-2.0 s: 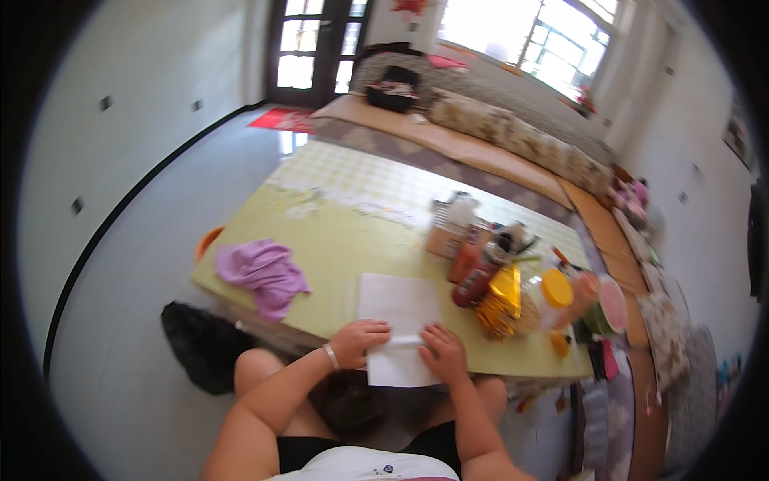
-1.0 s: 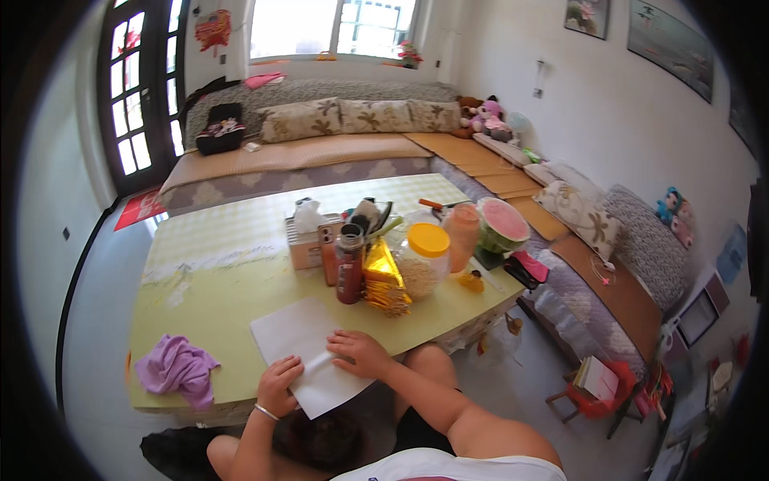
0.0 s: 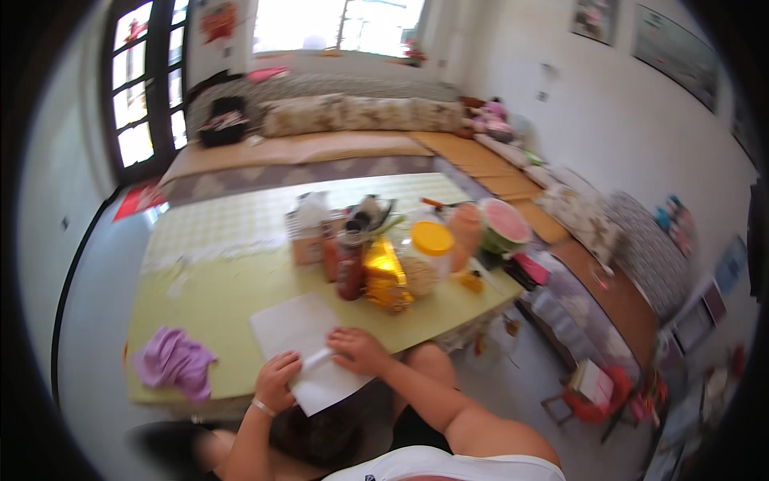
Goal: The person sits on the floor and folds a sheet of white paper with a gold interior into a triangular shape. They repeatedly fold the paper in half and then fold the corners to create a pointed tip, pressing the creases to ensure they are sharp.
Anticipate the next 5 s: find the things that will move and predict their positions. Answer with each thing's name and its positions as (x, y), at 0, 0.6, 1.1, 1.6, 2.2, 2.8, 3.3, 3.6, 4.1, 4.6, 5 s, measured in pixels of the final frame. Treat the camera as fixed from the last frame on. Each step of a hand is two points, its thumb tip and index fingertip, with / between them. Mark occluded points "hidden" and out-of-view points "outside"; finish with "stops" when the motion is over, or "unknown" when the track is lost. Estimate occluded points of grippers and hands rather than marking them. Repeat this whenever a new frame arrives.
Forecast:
left hand: (299, 382)/(300, 364) (306, 385)/(306, 363) (311, 384)/(309, 363) (297, 383)/(302, 364) (308, 383)/(308, 362) (300, 381)/(304, 363) (312, 383)/(311, 362) (310, 385)/(309, 363) (301, 383)/(303, 363) (295, 376)/(297, 366) (291, 367)/(291, 365)
right hand: (336, 357)/(331, 342) (341, 357)/(336, 343) (345, 357)/(341, 343) (338, 359)/(333, 344) (343, 357)/(338, 344) (340, 359)/(334, 344) (346, 356)/(340, 343) (346, 358)/(342, 344) (340, 359)/(335, 344) (351, 375)/(335, 346) (376, 381)/(341, 349)

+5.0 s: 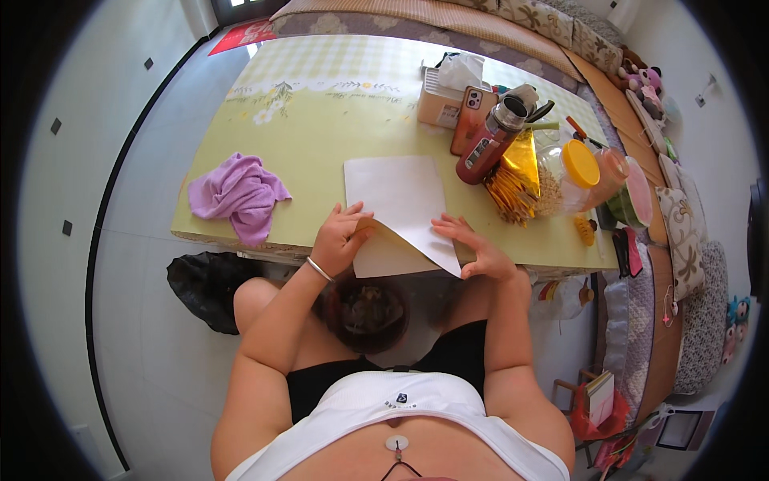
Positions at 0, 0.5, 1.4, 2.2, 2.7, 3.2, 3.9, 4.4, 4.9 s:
left hand: (369, 230)/(370, 227) (361, 227)/(359, 222) (346, 234)/(338, 239) (375, 237)/(374, 232) (359, 239)/(345, 216) (344, 209)/(345, 202) (352, 206)/(350, 211) (356, 223)/(346, 224) (364, 222)/(379, 203)
right hand: (460, 284)/(435, 230) (431, 242)/(432, 235) (427, 217)/(446, 226) (428, 213)/(442, 195) (421, 252)/(439, 218) (422, 214)/(434, 191) (436, 202)/(438, 207) (436, 223)/(443, 226) (435, 221)/(445, 220)

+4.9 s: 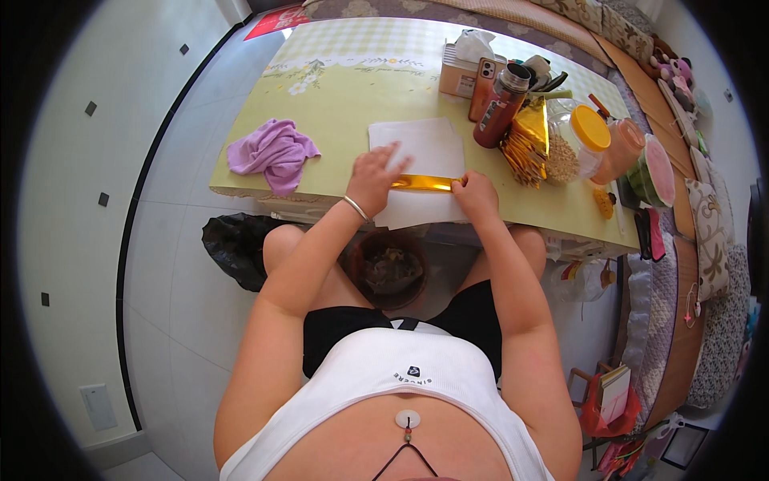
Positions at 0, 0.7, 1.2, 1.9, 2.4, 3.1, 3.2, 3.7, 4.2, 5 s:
white paper sheet with gold foil side: (419, 183) (415, 184) (421, 176) (422, 173) (418, 176) (412, 175) (413, 175) (411, 175) (416, 176) (408, 164)
left hand: (387, 179)/(401, 162) (358, 197)/(376, 176) (421, 184)/(417, 185) (418, 177)/(412, 174) (400, 197)/(398, 192) (390, 171)/(381, 163) (403, 179)/(396, 160) unknown
right hand: (454, 183)/(464, 183) (457, 198)/(456, 180) (451, 185)/(452, 183) (452, 200)/(446, 198) (434, 200)/(439, 196) (436, 167)/(446, 170) (436, 167)/(446, 170) (437, 166)/(447, 168) (432, 205)/(435, 174) (443, 182)/(452, 182)

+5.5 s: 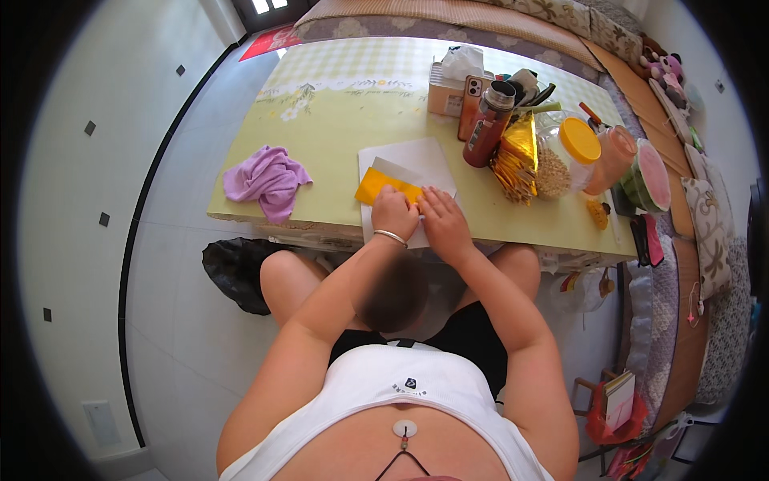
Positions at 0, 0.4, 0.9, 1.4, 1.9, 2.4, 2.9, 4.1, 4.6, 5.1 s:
white paper sheet with gold foil side: (394, 184) (393, 183) (400, 201) (406, 197) (408, 197) (407, 195) (408, 196) (408, 185) stops
left hand: (413, 203)/(405, 209) (412, 202)/(405, 208) (374, 230)/(378, 217) (378, 212)/(378, 205) (376, 199)/(377, 184) (377, 197)/(377, 184) (379, 200)/(375, 199) (394, 196)/(394, 187) (382, 216)/(385, 198) (378, 207)/(378, 194)
right hand: (423, 216)/(424, 195) (411, 234)/(420, 195) (426, 237)/(414, 217) (397, 223)/(407, 218) (399, 215)/(407, 215) (402, 211)/(408, 204) (402, 212)/(401, 194) (429, 189)/(416, 170) (431, 217)/(428, 192) (440, 204)/(438, 188)

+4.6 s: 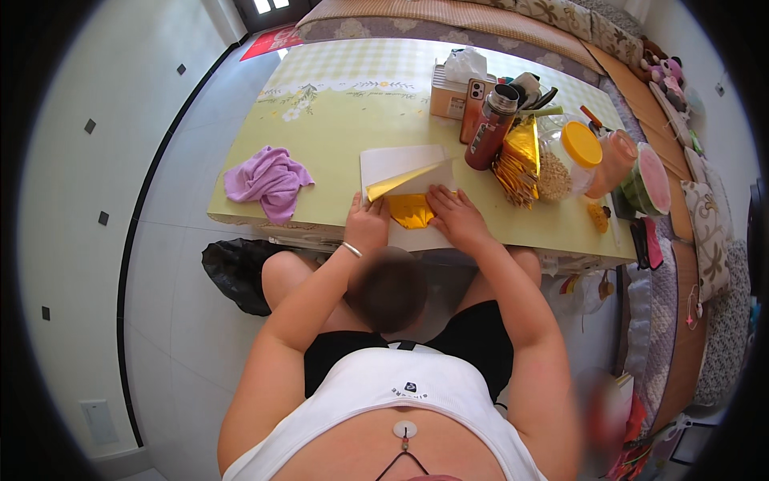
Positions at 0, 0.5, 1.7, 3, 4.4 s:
white paper sheet with gold foil side: (410, 196) (409, 191) (416, 212) (413, 208) (411, 205)
left hand: (383, 217)/(387, 200) (380, 208)/(380, 196) (375, 186)/(375, 185) (408, 242)/(408, 218) (373, 182)/(374, 174)
right hand: (433, 219)/(430, 194) (441, 206)/(440, 190) (450, 187)/(448, 187) stops

